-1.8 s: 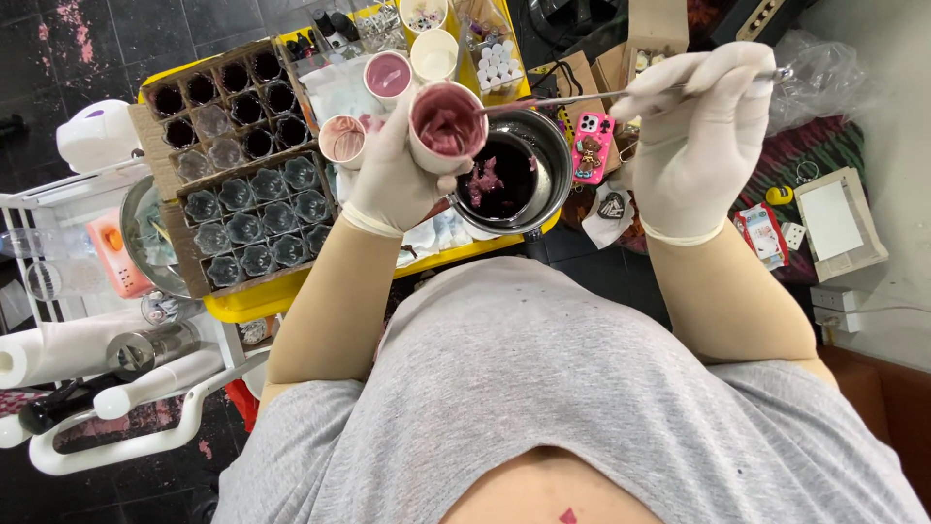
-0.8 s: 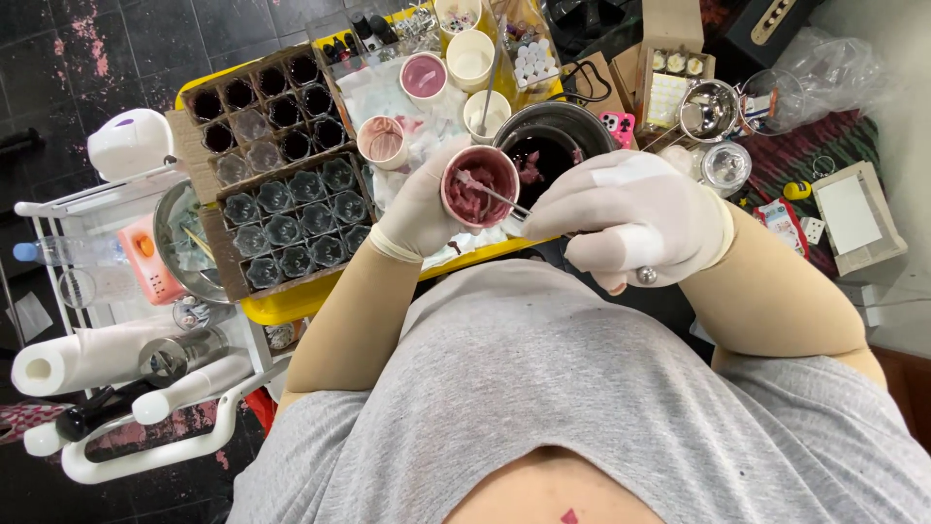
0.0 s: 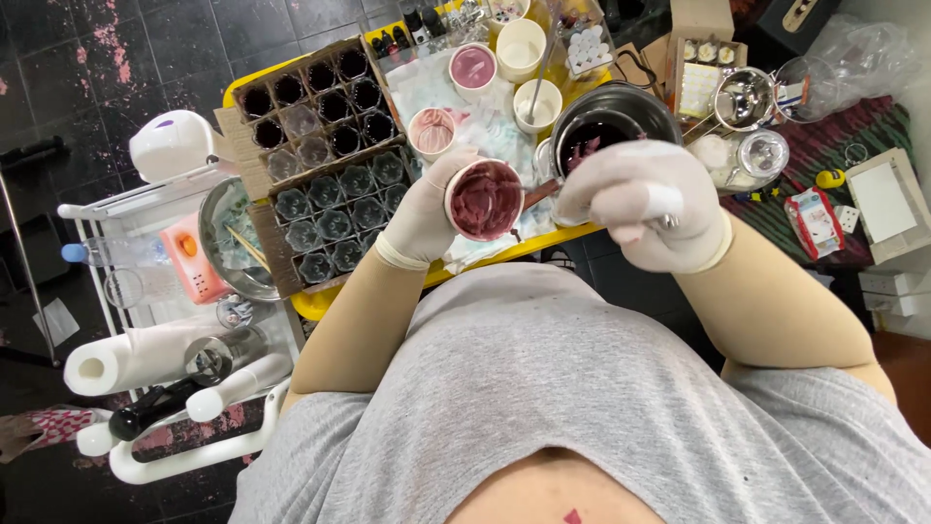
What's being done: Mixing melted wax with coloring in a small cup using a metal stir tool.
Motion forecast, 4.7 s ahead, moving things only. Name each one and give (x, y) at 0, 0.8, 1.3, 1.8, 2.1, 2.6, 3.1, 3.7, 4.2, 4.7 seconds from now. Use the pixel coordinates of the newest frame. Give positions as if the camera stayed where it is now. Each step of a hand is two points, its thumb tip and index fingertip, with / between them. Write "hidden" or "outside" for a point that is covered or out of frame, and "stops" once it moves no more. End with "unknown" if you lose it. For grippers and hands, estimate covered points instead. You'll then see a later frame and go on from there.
paper cup of dark pink wax: (484, 199) (477, 221) (474, 219) (472, 226) (469, 220) (470, 209) (468, 201) (463, 187) (463, 185) (477, 200)
long metal stir tool: (570, 199) (565, 203) (546, 242) (560, 215) (560, 230) (544, 243) (546, 232) (522, 232) (536, 213) (540, 209)
left hand: (468, 155)/(490, 163) (470, 178)/(487, 192) (464, 187)/(483, 195) (468, 202)/(483, 204) (472, 210)/(480, 193) (454, 186)/(469, 175) (494, 214)/(468, 171) (428, 166)/(444, 161) (428, 156)/(444, 155) (453, 170)/(472, 164)
right hand: (597, 221)/(599, 219) (589, 217)/(597, 217) (584, 294)/(582, 270) (586, 230)/(594, 233) (596, 269)/(589, 250) (562, 305)/(568, 272) (568, 275)/(568, 255) (536, 232)/(534, 240) (574, 231)/(558, 210) (546, 208)/(543, 203)

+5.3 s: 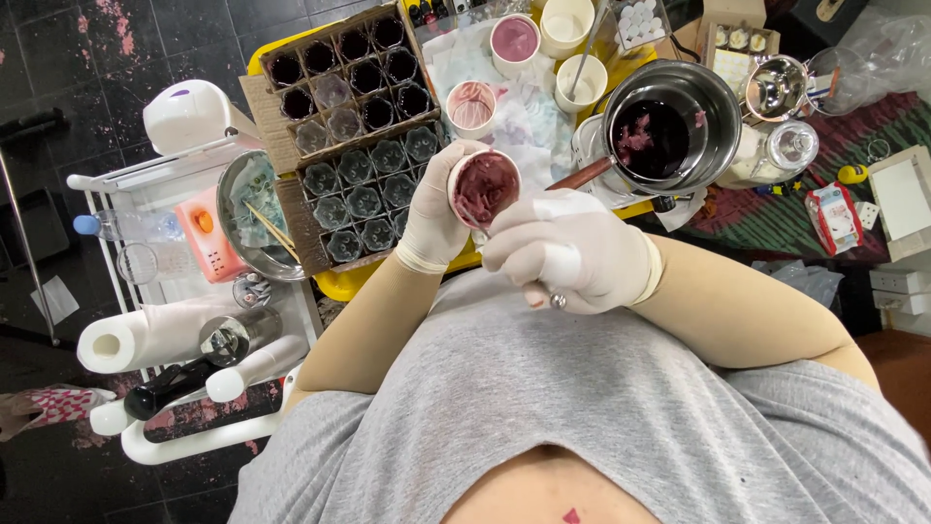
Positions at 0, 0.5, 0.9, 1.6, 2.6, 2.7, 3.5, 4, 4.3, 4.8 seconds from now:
paper cup of dark pink wax: (484, 189) (489, 200) (483, 214) (485, 206) (475, 186) (476, 184) (493, 199) (484, 197) stops
long metal stir tool: (505, 255) (546, 248) (536, 236) (541, 182) (521, 194) (506, 215) (566, 235) (556, 222) (553, 246) (555, 231)
left hand: (458, 147)/(481, 152) (475, 159)/(494, 168) (508, 242)/(516, 197) (473, 178)/(491, 177) (437, 148)/(470, 147) (440, 148)/(470, 149) (471, 156)/(498, 166) stops
right hand: (511, 294)/(518, 277) (565, 270)/(570, 270) (550, 258)/(542, 266) (546, 194)/(551, 199) (532, 210)/(533, 222) (538, 234)/(519, 244) (589, 267)/(591, 264) (567, 246)/(577, 248) (583, 309)/(577, 273) (555, 262)/(564, 257)

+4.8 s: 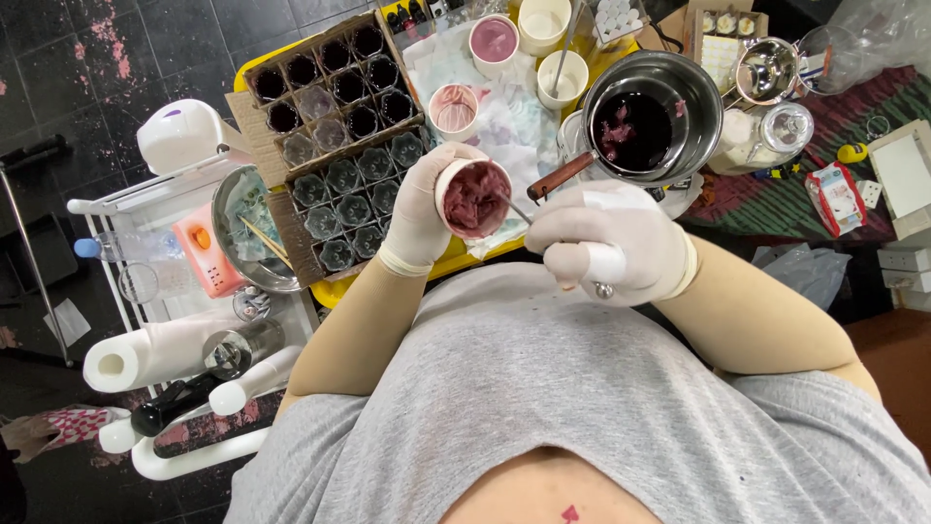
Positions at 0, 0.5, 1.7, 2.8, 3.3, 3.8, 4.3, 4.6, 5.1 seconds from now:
paper cup of dark pink wax: (473, 198) (488, 188) (617, 66) (623, 52) (616, 58) (609, 59) (584, 59) (556, 24) (424, 122)
long metal stir tool: (541, 231) (526, 238) (661, 117) (657, 120) (625, 137) (638, 143) (651, 132) (657, 129) (656, 126)
left hand: (451, 157)/(480, 170) (457, 148)/(489, 158) (560, 55)/(562, 70) (555, 61)/(554, 51) (558, 64)/(550, 60) (553, 64)/(548, 64) (512, 47)/(539, 54) (441, 39)/(509, 38) (435, 165)/(390, 129)
right hand: (543, 263)/(550, 258) (550, 267)/(547, 265) (693, 119)/(674, 131) (689, 110)/(680, 115) (634, 143)/(629, 141) (667, 136)/(668, 127) (679, 123)/(686, 112) (683, 119)/(689, 110) (688, 112)/(693, 102)

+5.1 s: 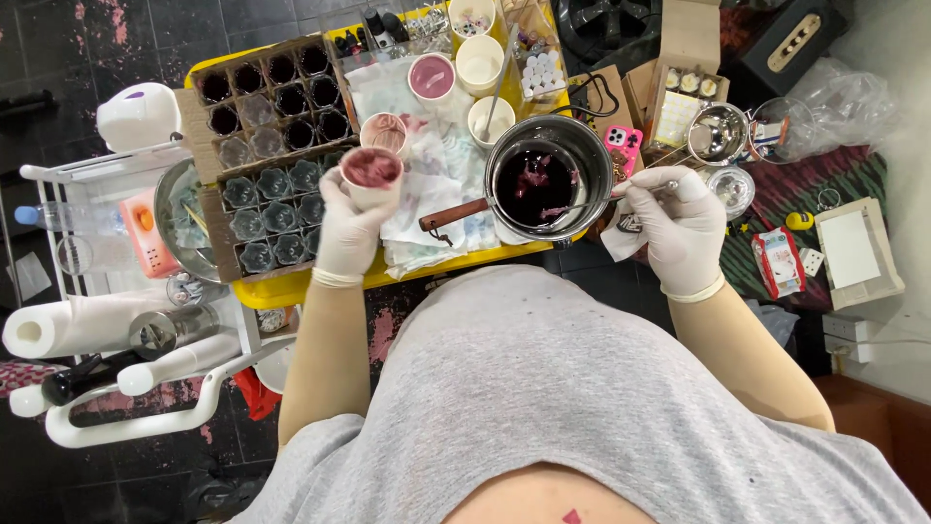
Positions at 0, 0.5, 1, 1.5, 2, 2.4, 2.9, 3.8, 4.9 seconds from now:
paper cup of dark pink wax: (371, 176) (403, 199) (404, 211) stops
long metal stir tool: (604, 199) (598, 191) (597, 172) (585, 161) (574, 144) (569, 140) (573, 137) (622, 154) (570, 219)
left hand: (395, 202)/(355, 161) (431, 219)/(386, 187) (426, 249)/(356, 193) (539, 197)/(541, 172) (541, 185)/(541, 178) (537, 190)/(534, 184) (536, 195)/(530, 191) (517, 197)/(532, 192) (492, 196)/(528, 183)
right hand: (632, 192)/(638, 183) (630, 184)/(638, 173) (628, 164)/(630, 150) (589, 146)/(592, 143) (581, 117)/(588, 117) (578, 106)/(587, 106) (585, 97)/(598, 93) (677, 115)/(694, 123) (590, 262)/(582, 255)

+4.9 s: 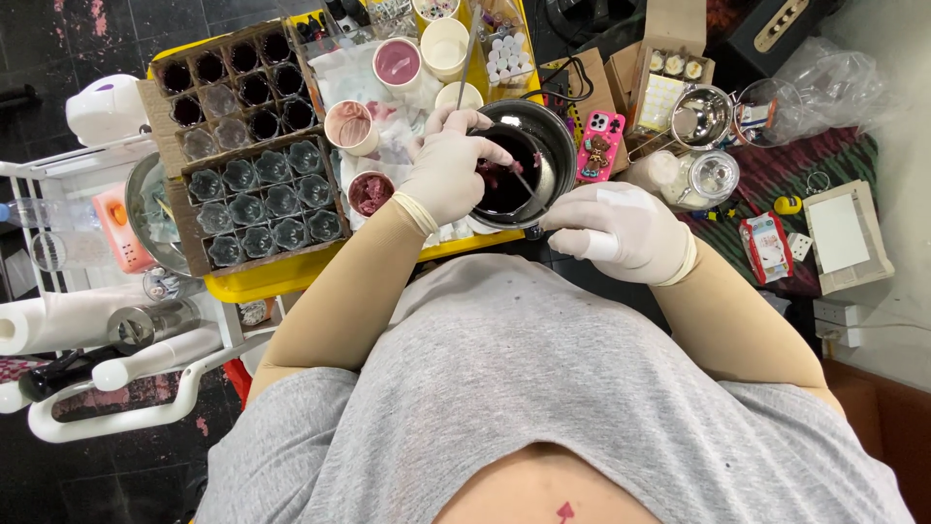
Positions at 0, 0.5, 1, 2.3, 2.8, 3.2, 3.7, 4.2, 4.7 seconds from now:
long metal stir tool: (543, 202) (571, 184) (565, 193) (554, 216) (586, 178) (591, 167) (597, 175) (605, 182) (638, 177)
left hand: (471, 183)/(506, 170) (484, 165)/(500, 146) (494, 148)/(481, 114) (501, 177)/(493, 121) (467, 153)/(493, 138) (418, 125)/(480, 137) (452, 206)/(411, 125) (446, 217)/(411, 133) (446, 217)/(403, 124)
right hand: (564, 245)/(554, 238) (606, 186)/(614, 188) (606, 195)/(606, 205) (579, 234)/(589, 247) (631, 176)/(649, 180) (656, 158)/(667, 157) (660, 167)/(673, 166) (653, 175)/(672, 176) (693, 168)/(714, 174)

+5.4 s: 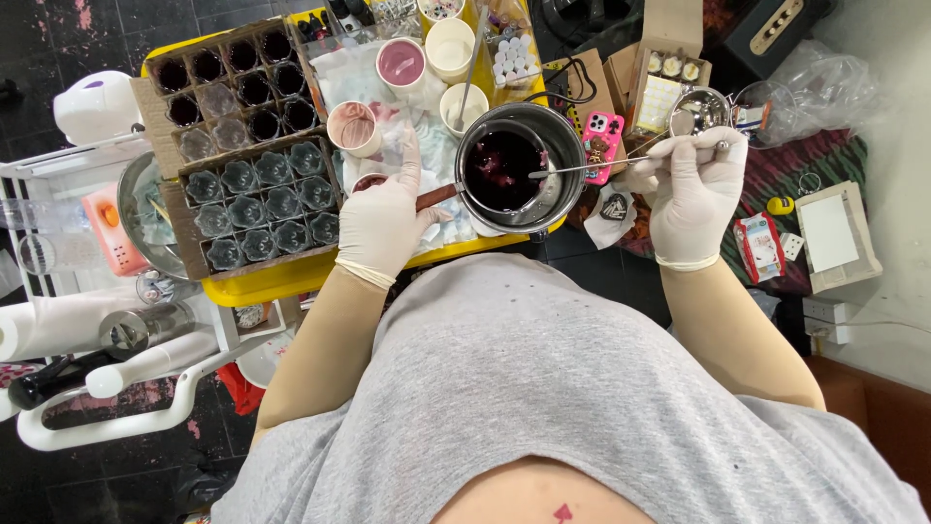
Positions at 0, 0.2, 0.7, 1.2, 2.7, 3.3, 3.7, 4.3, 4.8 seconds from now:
long metal stir tool: (623, 162) (632, 165) (625, 164) (664, 131) (466, 48) (473, 64) (467, 42) (501, 14) (633, 10)
left hand: (450, 220)/(405, 120) (449, 223)/(406, 124) (444, 218)/(404, 123) (442, 217)/(409, 130) (427, 201)/(383, 140) (429, 199)/(386, 139) (429, 196)/(388, 139) (374, 179)/(359, 129) (403, 239)/(327, 160)
right hand: (685, 142)/(698, 143) (694, 143)/(709, 150) (681, 148)/(697, 148) (752, 109)/(755, 119) (468, 29)/(490, 36) (470, 30)/(475, 27) (478, 34)/(479, 26) (510, 19)/(511, 10) outside

